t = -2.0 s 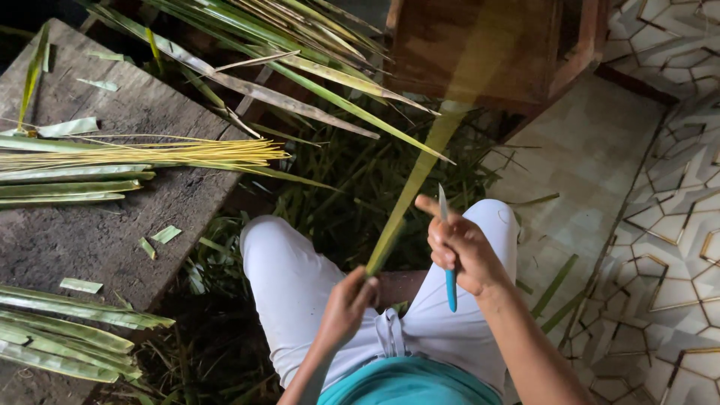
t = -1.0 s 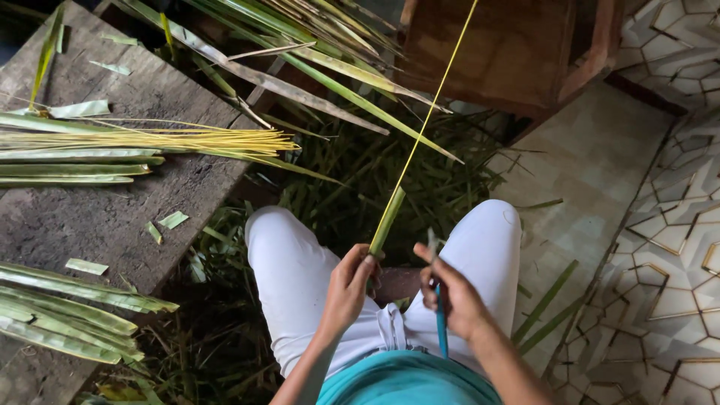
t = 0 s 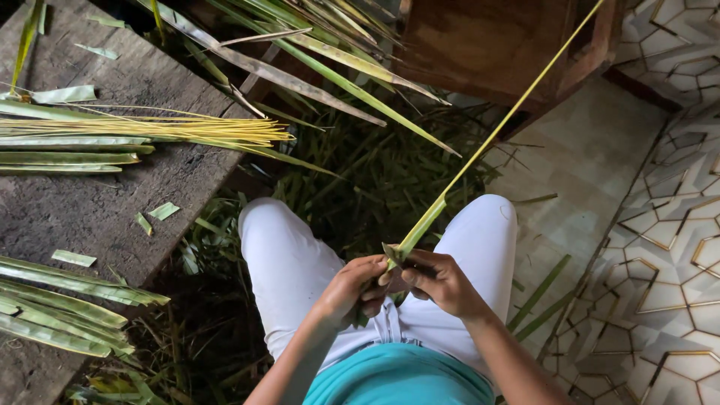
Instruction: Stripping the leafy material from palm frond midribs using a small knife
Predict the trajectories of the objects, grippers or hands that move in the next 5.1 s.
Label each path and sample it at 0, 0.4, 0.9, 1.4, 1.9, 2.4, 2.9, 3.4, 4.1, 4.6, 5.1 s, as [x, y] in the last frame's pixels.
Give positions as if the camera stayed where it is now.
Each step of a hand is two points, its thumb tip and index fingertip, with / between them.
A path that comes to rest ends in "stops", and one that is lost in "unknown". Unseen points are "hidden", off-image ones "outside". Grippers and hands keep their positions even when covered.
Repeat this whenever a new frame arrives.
small knife with blue handle: [409, 270] [395, 254] [427, 231] [432, 253] [412, 279] [415, 280] [453, 237] [418, 287] [412, 290] [452, 241] [452, 246]
palm leaflet midrib: [495, 133] [473, 125] [409, 120] [466, 150] [481, 149] [476, 135] [464, 163] [483, 162] [481, 130] [462, 158] [475, 165]
left hand: [384, 260]/[383, 279] [377, 254]/[382, 273] [366, 260]/[369, 263] [378, 272]/[376, 278] [379, 272]/[376, 247] [373, 272]/[374, 271] [372, 281]/[371, 292] [373, 275]/[375, 266] [377, 274]/[381, 276] [366, 285]/[368, 287] [353, 284]/[364, 263]
right hand: [400, 270]/[394, 272] [392, 255]/[383, 254] [414, 216]/[410, 190] [425, 235]/[410, 214] [402, 263]/[386, 239] [404, 263]/[390, 235] [446, 220]/[429, 200] [408, 270]/[389, 247] [404, 277]/[390, 251] [445, 225]/[428, 202] [442, 225]/[426, 206]

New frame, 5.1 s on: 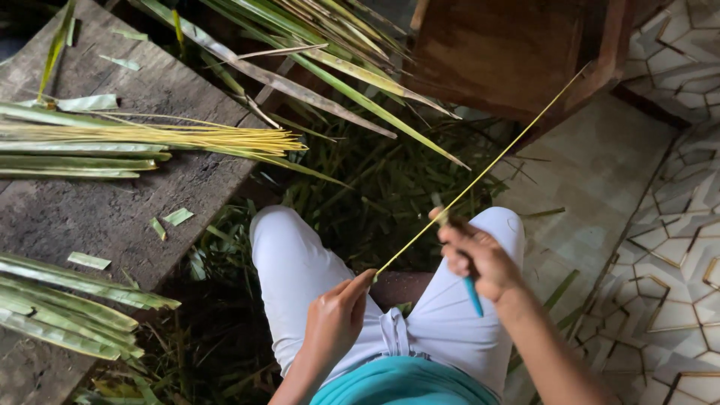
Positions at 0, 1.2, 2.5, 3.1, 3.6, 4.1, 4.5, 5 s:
small knife with blue handle: [459, 255] [412, 297] [451, 272] [428, 259] [460, 216] [412, 272] [431, 239] [443, 225]
palm leaflet midrib: [481, 175] [476, 128] [329, 273] [419, 240] [386, 258] [389, 232] [392, 242] [371, 235]
left hand: [360, 292]/[372, 271] [369, 280]/[376, 278] [393, 295]/[392, 274] [396, 276]/[407, 259] [366, 300]/[373, 282] [373, 266]/[376, 250] [371, 287]/[377, 274] [355, 283]/[361, 269]
right hand: [449, 234]/[433, 216] [401, 279]/[386, 250] [445, 256]/[425, 234] [419, 272]/[414, 233] [448, 204]/[447, 171] [401, 256]/[392, 225] [420, 225]/[411, 212] [429, 211]/[430, 182]

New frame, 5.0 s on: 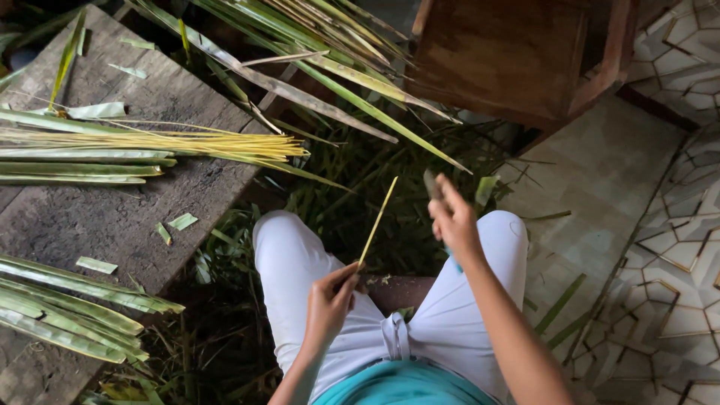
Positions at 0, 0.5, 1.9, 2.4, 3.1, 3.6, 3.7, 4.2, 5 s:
small knife with blue handle: [444, 223] [410, 257] [432, 240] [419, 255] [408, 286] [419, 245] [425, 235] [410, 272] [417, 266]
palm leaflet midrib: [372, 232] [389, 220] [369, 235] [392, 233] [395, 223] [383, 233] [378, 237] [392, 226] [392, 233]
left hand: [356, 279]/[362, 266] [362, 274]/[371, 259] [344, 289]/[352, 275] [364, 284]/[373, 270] [369, 270]/[381, 261] [352, 292]/[360, 275] [347, 295]/[355, 277] [363, 279]/[369, 263] [358, 288]/[366, 268]
right hand: [430, 209]/[432, 180] [403, 239]/[390, 217] [422, 219]/[415, 195] [410, 236]/[395, 217] [396, 269]/[382, 239] [410, 226]/[395, 206] [416, 212]/[405, 192] [402, 251]/[387, 229] [408, 246]/[392, 225]

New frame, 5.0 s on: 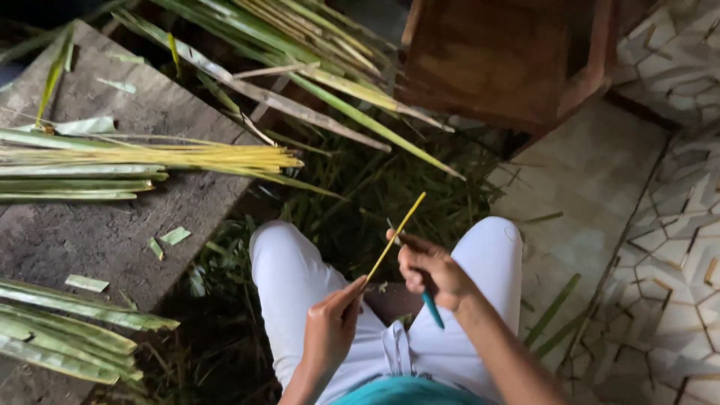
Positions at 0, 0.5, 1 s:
small knife with blue handle: [416, 276] [440, 249] [424, 264]
right hand: [407, 255]/[390, 234] [430, 225]/[418, 202] [415, 245]/[399, 220]

